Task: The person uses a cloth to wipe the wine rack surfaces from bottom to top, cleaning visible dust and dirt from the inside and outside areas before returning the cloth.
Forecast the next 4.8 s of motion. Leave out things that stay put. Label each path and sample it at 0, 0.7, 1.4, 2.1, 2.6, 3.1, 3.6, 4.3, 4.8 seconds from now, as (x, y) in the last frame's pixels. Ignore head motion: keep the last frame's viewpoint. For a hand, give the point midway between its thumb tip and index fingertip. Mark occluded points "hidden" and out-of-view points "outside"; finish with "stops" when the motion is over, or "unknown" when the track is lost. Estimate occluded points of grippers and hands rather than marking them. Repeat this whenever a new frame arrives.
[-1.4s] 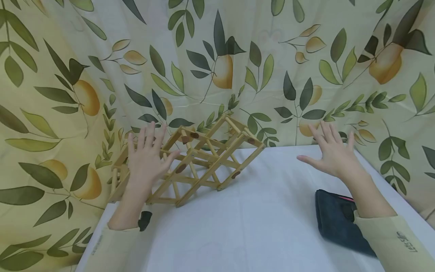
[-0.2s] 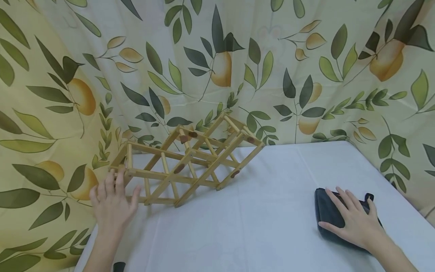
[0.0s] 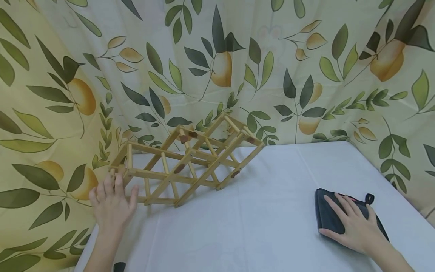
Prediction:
dark blue cloth with pink lining: (347, 218) (347, 216) (347, 215) (337, 201) (316, 165) (295, 143) (276, 136) (260, 138) (259, 137)
right hand: (330, 211) (332, 218) (333, 218) (329, 198) (316, 165) (297, 144) (277, 137) (258, 142) (257, 140)

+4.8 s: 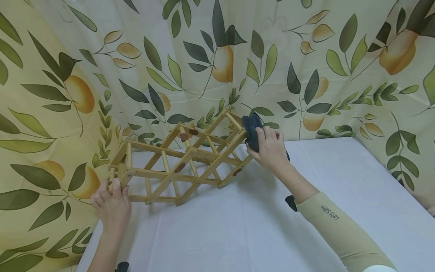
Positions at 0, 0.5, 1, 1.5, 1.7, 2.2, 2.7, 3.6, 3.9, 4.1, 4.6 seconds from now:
dark blue cloth with pink lining: (262, 136) (259, 136) (266, 139) (273, 147) (267, 147) (271, 150) (269, 150) (270, 150) (267, 157) (263, 165) (254, 179)
right hand: (259, 138) (258, 137) (263, 139) (264, 145) (257, 147) (262, 149) (260, 149) (263, 150) (263, 158) (260, 165) (252, 170)

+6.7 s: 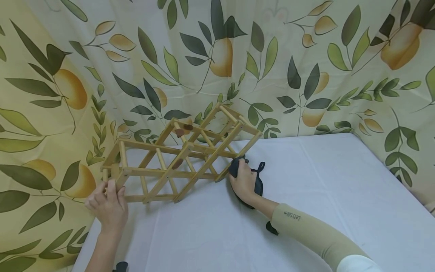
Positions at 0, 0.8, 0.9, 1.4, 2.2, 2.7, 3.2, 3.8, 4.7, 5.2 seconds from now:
dark blue cloth with pink lining: (246, 180) (254, 172) (255, 171) (250, 178) (252, 175) (250, 178) (257, 168) (273, 168) (276, 169) (278, 169)
right hand: (240, 167) (246, 167) (245, 167) (239, 173) (241, 171) (238, 174) (247, 166) (264, 165) (269, 167) (271, 167)

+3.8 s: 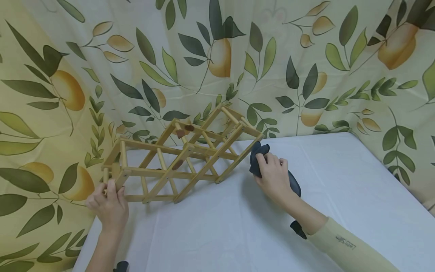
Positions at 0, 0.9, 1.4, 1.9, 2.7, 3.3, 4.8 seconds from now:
wooden folding wine rack: (185, 155) (186, 154) (189, 154) (206, 156) (237, 158) (234, 157) (235, 154)
dark blue cloth with pink lining: (272, 168) (275, 169) (277, 169) (286, 171) (291, 166) (260, 165) (242, 171)
left hand: (125, 184) (128, 182) (131, 183) (150, 179) (179, 170) stops
right hand: (263, 165) (268, 167) (270, 167) (281, 171) (288, 166) (244, 171) (219, 176)

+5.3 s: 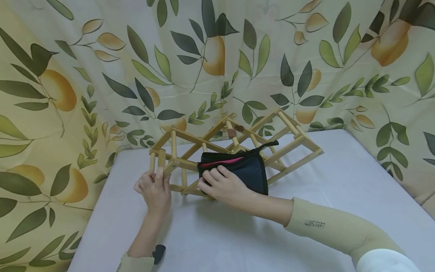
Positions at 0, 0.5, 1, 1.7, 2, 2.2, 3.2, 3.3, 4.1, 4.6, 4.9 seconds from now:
dark blue cloth with pink lining: (235, 172) (253, 166) (235, 176) (246, 167) (240, 170) (234, 176) (246, 168) (256, 162) (257, 162) (291, 117) (270, 117)
right hand: (214, 180) (233, 169) (214, 185) (227, 172) (220, 176) (215, 184) (228, 175) (235, 168) (237, 170) (264, 115) (251, 114)

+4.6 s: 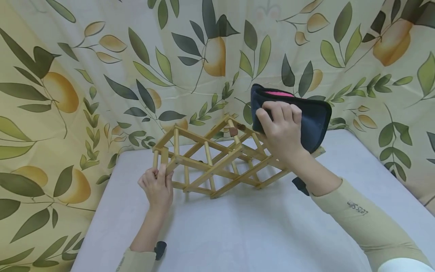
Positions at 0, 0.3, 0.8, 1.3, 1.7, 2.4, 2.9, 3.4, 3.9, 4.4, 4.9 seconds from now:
dark blue cloth with pink lining: (292, 117) (271, 118) (266, 126) (263, 126) (264, 126) (264, 125) (274, 129) (265, 126) (263, 126) (266, 127) (269, 128)
right hand: (265, 116) (252, 115) (252, 129) (248, 132) (246, 132) (248, 132) (257, 131) (249, 129) (246, 132) (251, 126) (252, 129)

